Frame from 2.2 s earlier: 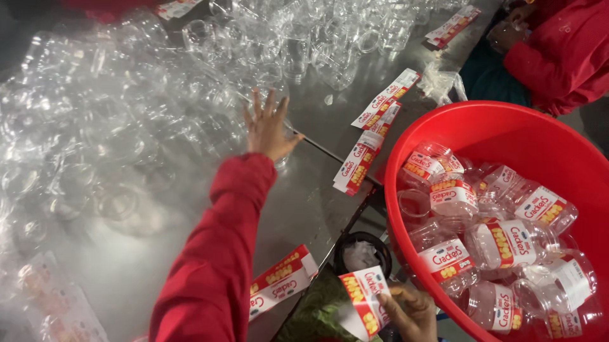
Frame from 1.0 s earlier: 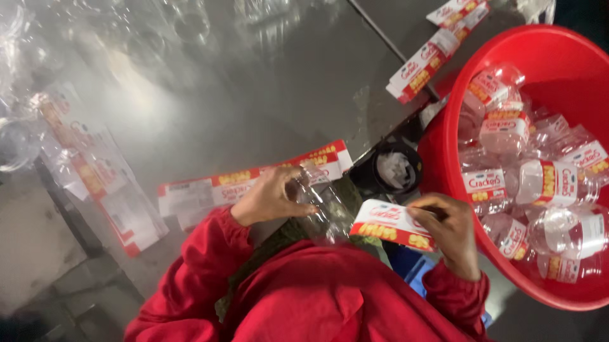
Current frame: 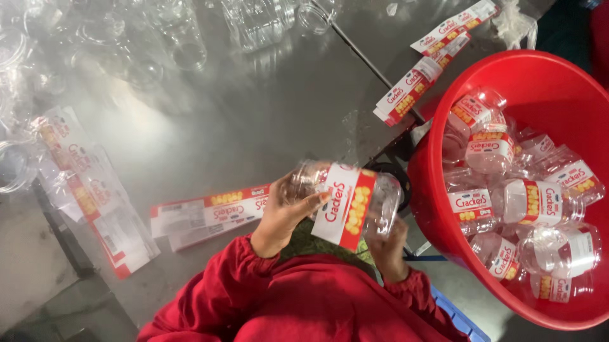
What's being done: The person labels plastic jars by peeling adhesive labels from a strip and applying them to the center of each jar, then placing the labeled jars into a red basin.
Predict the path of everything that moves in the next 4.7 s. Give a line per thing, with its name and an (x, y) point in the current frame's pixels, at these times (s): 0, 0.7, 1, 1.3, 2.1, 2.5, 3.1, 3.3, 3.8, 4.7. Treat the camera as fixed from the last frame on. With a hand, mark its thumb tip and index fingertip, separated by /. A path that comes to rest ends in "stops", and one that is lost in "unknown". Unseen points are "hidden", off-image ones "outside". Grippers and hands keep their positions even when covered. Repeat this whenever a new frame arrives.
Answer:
red and white Crackers label: (344, 205) (347, 183) (353, 190) (359, 194) hidden hidden hidden hidden hidden hidden
clear plastic jar: hidden hidden hidden hidden hidden hidden (182, 127) (204, 135) (244, 172) (244, 172)
stack of Crackers label strips: (243, 207) (243, 207) (243, 207) (243, 207) (243, 207) (244, 210) (254, 196) (249, 201) (247, 205) (245, 213)
clear plastic jar: hidden hidden hidden hidden outside outside outside outside (9, 106) (172, 145)
left hand: (322, 196)/(319, 173) (337, 219)/(331, 188) (342, 227)/(324, 175) (352, 233)/(334, 183) (152, 170)/(136, 152) (53, 182)/outside outside outside outside (116, 39)/(111, 43)
right hand: (383, 218)/(373, 213) (365, 227)/(374, 221) (366, 223)/(374, 216) (364, 215)/(394, 195) (439, 184)/(455, 177) (328, 174)/(326, 159) (336, 153)/(334, 144) (331, 149)/(329, 140) (329, 163)/(326, 155) (327, 180)/(322, 171)

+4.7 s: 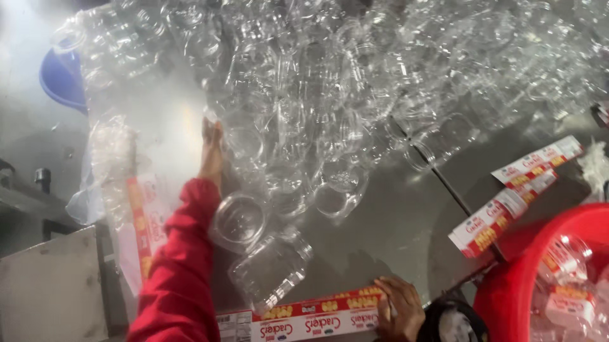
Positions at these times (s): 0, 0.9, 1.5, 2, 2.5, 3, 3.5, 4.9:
red and white Crackers label: hidden hidden (310, 317) (289, 308) (297, 313) (297, 319) (418, 313) hidden
clear plastic jar: (288, 185) (337, 220) stops
stack of Crackers label strips: (300, 319) (311, 324) (313, 332) (297, 317) (298, 325) (301, 333) (301, 335) (306, 334)
clear plastic jar: (238, 223) (265, 215) (286, 277) stops
clear plastic jar: (340, 185) (395, 213) stops
left hand: (218, 124)/(206, 118) (259, 124)/(248, 120) outside/(357, 334) (342, 316)/(343, 308) (344, 313)/(340, 309) (336, 316)/(336, 310) (328, 317)/(334, 306) outside
right hand: (386, 293)/(381, 281) (383, 289)/(380, 277) (445, 304)/(428, 288) (436, 322)/(421, 314) (380, 299)/(396, 276) (476, 321)/(482, 319) (514, 311)/(519, 310) outside

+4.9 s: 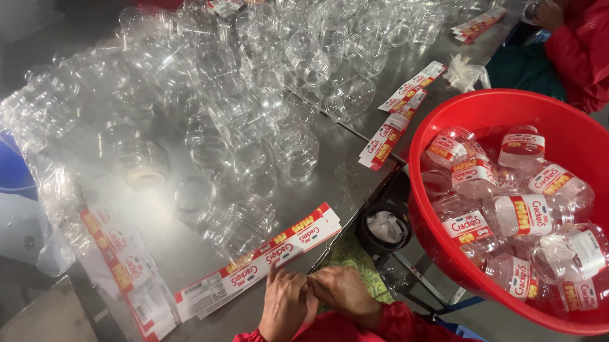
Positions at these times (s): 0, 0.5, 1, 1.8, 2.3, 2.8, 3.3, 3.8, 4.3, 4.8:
red and white Crackers label: hidden hidden (293, 278) (307, 297) (298, 254) (307, 292) (311, 276) (315, 271) (302, 266) (324, 254)
left hand: (307, 291)/(305, 286) (304, 285)/(303, 280) (284, 264)/(283, 261) (301, 278)/(306, 250) (271, 279)/(263, 257) (301, 277)/(300, 274) (311, 270)/(311, 263) (312, 264)/(313, 261) (292, 258)/(289, 253) (311, 256)/(303, 236)
right hand: (312, 286)/(313, 281) (308, 287)/(308, 277) (341, 240)/(334, 246) (304, 282)/(316, 282) (333, 255)/(329, 254) (308, 276)/(305, 270) (315, 269)/(313, 260) (322, 263)/(319, 254) (381, 204)/(381, 205) (340, 266)/(339, 261)

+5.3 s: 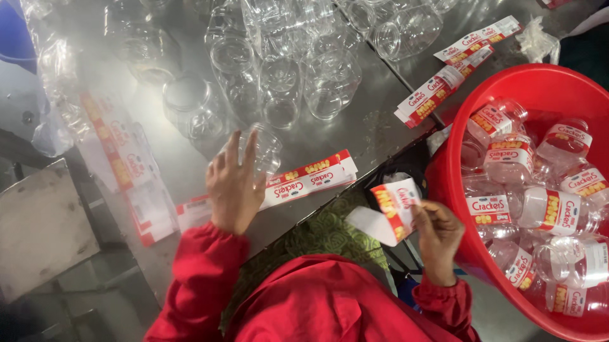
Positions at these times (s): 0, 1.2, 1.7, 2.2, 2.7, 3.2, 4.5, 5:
clear plastic jar: (252, 157) (311, 244) (324, 226) (335, 193) (343, 207) (329, 207) (491, 133) (491, 133)
red and white Crackers label: (392, 209) (365, 254) (318, 231) (335, 197) (351, 206) (335, 211) (491, 133) (491, 133)
red and white Crackers label: hidden hidden hidden hidden (264, 188) (264, 188) (335, 176) (420, 170)
left hand: (268, 180)/(252, 134) (309, 235)/(313, 213) (302, 229)/(314, 197) (314, 196)/(311, 184) (330, 229)/(321, 185) (315, 228)/(309, 195) (273, 197)/(279, 176) (273, 188)/(267, 160)
right hand: (415, 208)/(415, 201) (369, 235)/(369, 232) (359, 236)/(365, 221) (353, 230)/(345, 220) (345, 245)/(347, 238) (338, 218)/(348, 209) (392, 168)/(393, 167) (435, 183)/(435, 177)

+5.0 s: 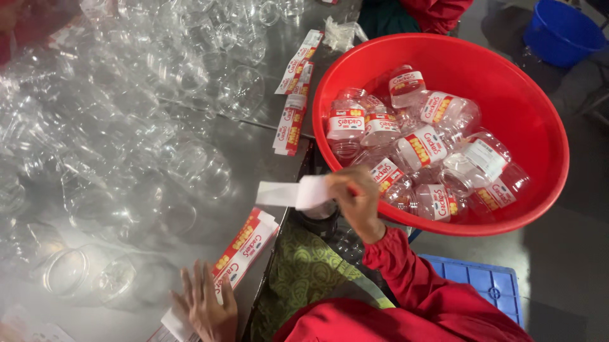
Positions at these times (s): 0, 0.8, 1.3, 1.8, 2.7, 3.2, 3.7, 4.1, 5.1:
red and white Crackers label: (297, 193) (278, 295) (252, 315) (294, 320) (289, 316) (275, 294) (272, 301) (267, 283) (309, 243)
left hand: (227, 279)/(206, 261) (259, 305)/(260, 297) (239, 314)/(235, 309) (267, 311)/(252, 290) (278, 306)/(277, 295) (271, 285)/(269, 280) (277, 285)/(277, 283) (277, 280)/(277, 274) (224, 225)/(177, 209)
right hand: (333, 183)/(329, 180) (268, 297)/(269, 294) (283, 275)/(266, 280) (285, 313)/(288, 311) (285, 306)/(280, 295) (287, 277)/(286, 269) (287, 287)/(286, 278) (296, 249)/(297, 254) (339, 231)/(337, 227)

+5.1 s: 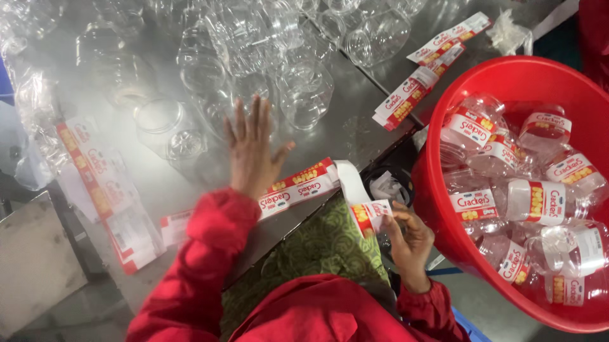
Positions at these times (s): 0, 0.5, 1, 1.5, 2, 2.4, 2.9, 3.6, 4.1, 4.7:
clear plastic jar: (255, 105) (263, 145) (264, 145) (275, 184) (325, 252) (331, 230) (328, 200) (339, 211) (582, 159) (576, 140)
red and white Crackers label: (366, 211) (408, 208) (405, 208) (427, 220) (341, 263) (335, 239) (338, 207) (356, 209) (581, 142) (577, 137)
red and white Crackers label: hidden hidden hidden (248, 190) (248, 190) (248, 190) (248, 190) (248, 190) (249, 196) (343, 173)
left hand: (292, 142)/(265, 99) (274, 167)/(261, 124) (283, 160)/(263, 132) (269, 184)/(244, 144) (320, 252)/(325, 225) (316, 243)/(325, 199) (321, 210)/(312, 187) (343, 240)/(321, 194) (300, 199)/(299, 184) (277, 194)/(274, 169)
right hand: (387, 217)/(388, 212) (434, 217)/(432, 210) (430, 216)/(430, 209) (454, 214)/(452, 207) (349, 239)/(350, 234) (373, 241)/(379, 228) (352, 236)/(352, 233) (360, 215)/(380, 179) (442, 193)/(441, 194) (434, 168)/(436, 169)

